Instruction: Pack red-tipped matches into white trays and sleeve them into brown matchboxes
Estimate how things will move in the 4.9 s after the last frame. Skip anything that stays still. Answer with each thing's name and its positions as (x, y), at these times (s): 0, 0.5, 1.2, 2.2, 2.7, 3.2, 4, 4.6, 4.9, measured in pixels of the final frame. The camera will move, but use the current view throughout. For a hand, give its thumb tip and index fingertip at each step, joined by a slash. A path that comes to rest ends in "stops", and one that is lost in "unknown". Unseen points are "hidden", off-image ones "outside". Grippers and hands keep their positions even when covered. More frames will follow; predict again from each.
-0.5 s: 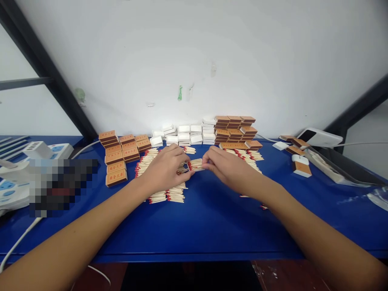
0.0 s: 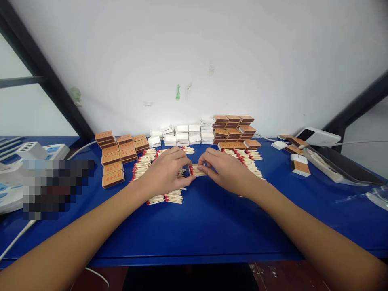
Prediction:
white match tray: (196, 170) (192, 158) (193, 161) (198, 168) (197, 172) (198, 175) (200, 171) (186, 151) (187, 155)
brown matchbox sleeve: (252, 144) (252, 144) (252, 144) (252, 144) (252, 144) (252, 144) (251, 141) (202, 164) (202, 162)
small bunch of red-tipped matches: hidden hidden (174, 202) (198, 165) (197, 170) hidden hidden hidden hidden
left hand: (195, 176)/(192, 170) (189, 164)/(184, 159) (190, 166)/(185, 162) (194, 175)/(190, 169) (194, 178)/(190, 172) (194, 182)/(192, 174) (196, 177)/(194, 170) (183, 158)/(179, 154) (184, 162)/(180, 159)
right hand: (200, 166)/(200, 168) (177, 205)/(179, 204) (179, 204)/(181, 204) (200, 164)/(202, 167) (201, 170)/(202, 172) (205, 161)/(208, 163) (242, 128)/(252, 131) (201, 172)/(208, 160) (205, 167)/(205, 161)

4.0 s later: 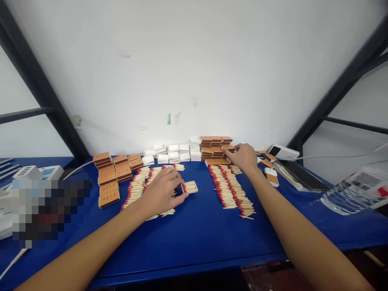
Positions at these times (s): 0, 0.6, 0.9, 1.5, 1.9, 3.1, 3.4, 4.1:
white match tray: (190, 188) (178, 170) (179, 173) (180, 171) (179, 174) hidden hidden hidden
brown matchbox sleeve: (233, 158) (193, 181) (192, 179) (191, 170) (189, 173) (118, 148) (133, 155) (133, 155)
left hand: (188, 193)/(185, 187) (176, 176)/(172, 172) (177, 179)/(173, 176) (178, 179)/(175, 176) (180, 182)/(178, 177) (116, 151)/(110, 148) (133, 156)/(130, 155) (135, 158)/(130, 157)
right hand: (225, 147)/(234, 150) (192, 188)/(198, 177) (195, 183)/(195, 178) (195, 177)/(194, 170) (192, 178)/(191, 171) (194, 176)/(192, 172) (194, 176)/(192, 174) (194, 178)/(192, 177)

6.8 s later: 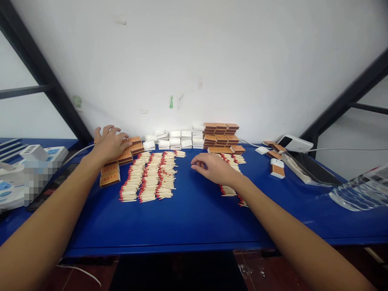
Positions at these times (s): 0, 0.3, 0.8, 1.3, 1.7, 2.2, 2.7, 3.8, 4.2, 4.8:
white match tray: hidden hidden (150, 143) (150, 143) (150, 143) (151, 142) (198, 178) (177, 153) (180, 156) (181, 156)
left hand: (131, 142)/(128, 140) (129, 142)/(126, 142) (129, 138)/(122, 132) (139, 149)/(134, 138) (150, 146)/(149, 145) (152, 144)/(152, 148) (201, 182)/(200, 182) (173, 159)/(171, 152) (176, 161)/(174, 156) (176, 162)/(175, 156)
right hand: (193, 167)/(192, 167) (193, 167)/(192, 167) (194, 167)/(192, 168) (194, 167)/(193, 168) (193, 167)/(192, 168) (194, 166)/(192, 167) (211, 149)/(211, 152) (169, 201)/(167, 197) (171, 199)/(173, 199) (177, 196)/(178, 198)

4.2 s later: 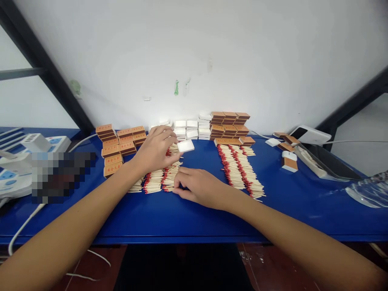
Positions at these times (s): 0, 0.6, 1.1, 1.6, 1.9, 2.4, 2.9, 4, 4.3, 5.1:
white match tray: (186, 146) (186, 147) (192, 160) (195, 166) stops
small bunch of red-tipped matches: (170, 189) (174, 188) (204, 161) (202, 160) (198, 167) (198, 170) (198, 171) (204, 161) stops
left hand: (181, 152)/(179, 146) (181, 153)/(180, 146) (188, 166)/(184, 159) (191, 174)/(188, 166) (192, 174)/(191, 166) (193, 176)/(190, 168) (194, 177)/(191, 169) (191, 175)/(188, 166) stops
right hand: (176, 191)/(178, 191) (183, 188)/(184, 190) (207, 161)/(210, 162) (203, 163)/(207, 164) (202, 167)/(206, 168) (201, 170)/(205, 170) (199, 171)/(204, 172) (208, 160)/(212, 162) (208, 163)/(213, 165) (211, 164)/(212, 166)

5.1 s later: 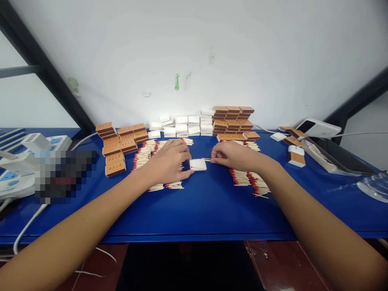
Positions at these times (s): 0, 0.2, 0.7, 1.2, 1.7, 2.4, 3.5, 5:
white match tray: (198, 165) (198, 164) (195, 159) (189, 147) (191, 150) (194, 152) stops
small bunch of red-tipped matches: hidden hidden hidden hidden (174, 189) (185, 174) hidden hidden
left hand: (193, 171)/(190, 163) (193, 171)/(190, 163) (192, 165)/(188, 158) (186, 154)/(182, 148) (188, 156)/(184, 151) (189, 160)/(187, 152) stops
right hand: (213, 160)/(215, 162) (212, 157)/(215, 160) (207, 155)/(209, 157) (191, 175)/(195, 178) (179, 189)/(181, 191) (190, 170)/(193, 174) (176, 191)/(177, 191) (179, 187)/(181, 188)

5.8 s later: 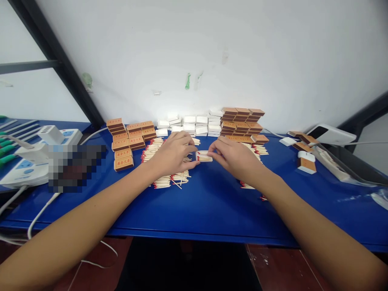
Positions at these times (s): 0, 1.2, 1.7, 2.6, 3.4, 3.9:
small bunch of red-tipped matches: hidden (177, 183) (186, 186) hidden hidden hidden
right hand: (210, 152)/(211, 154) (184, 185)/(185, 185) (192, 185)/(195, 187) (195, 163)/(204, 168) (187, 184)/(187, 185) (185, 183)/(184, 183)

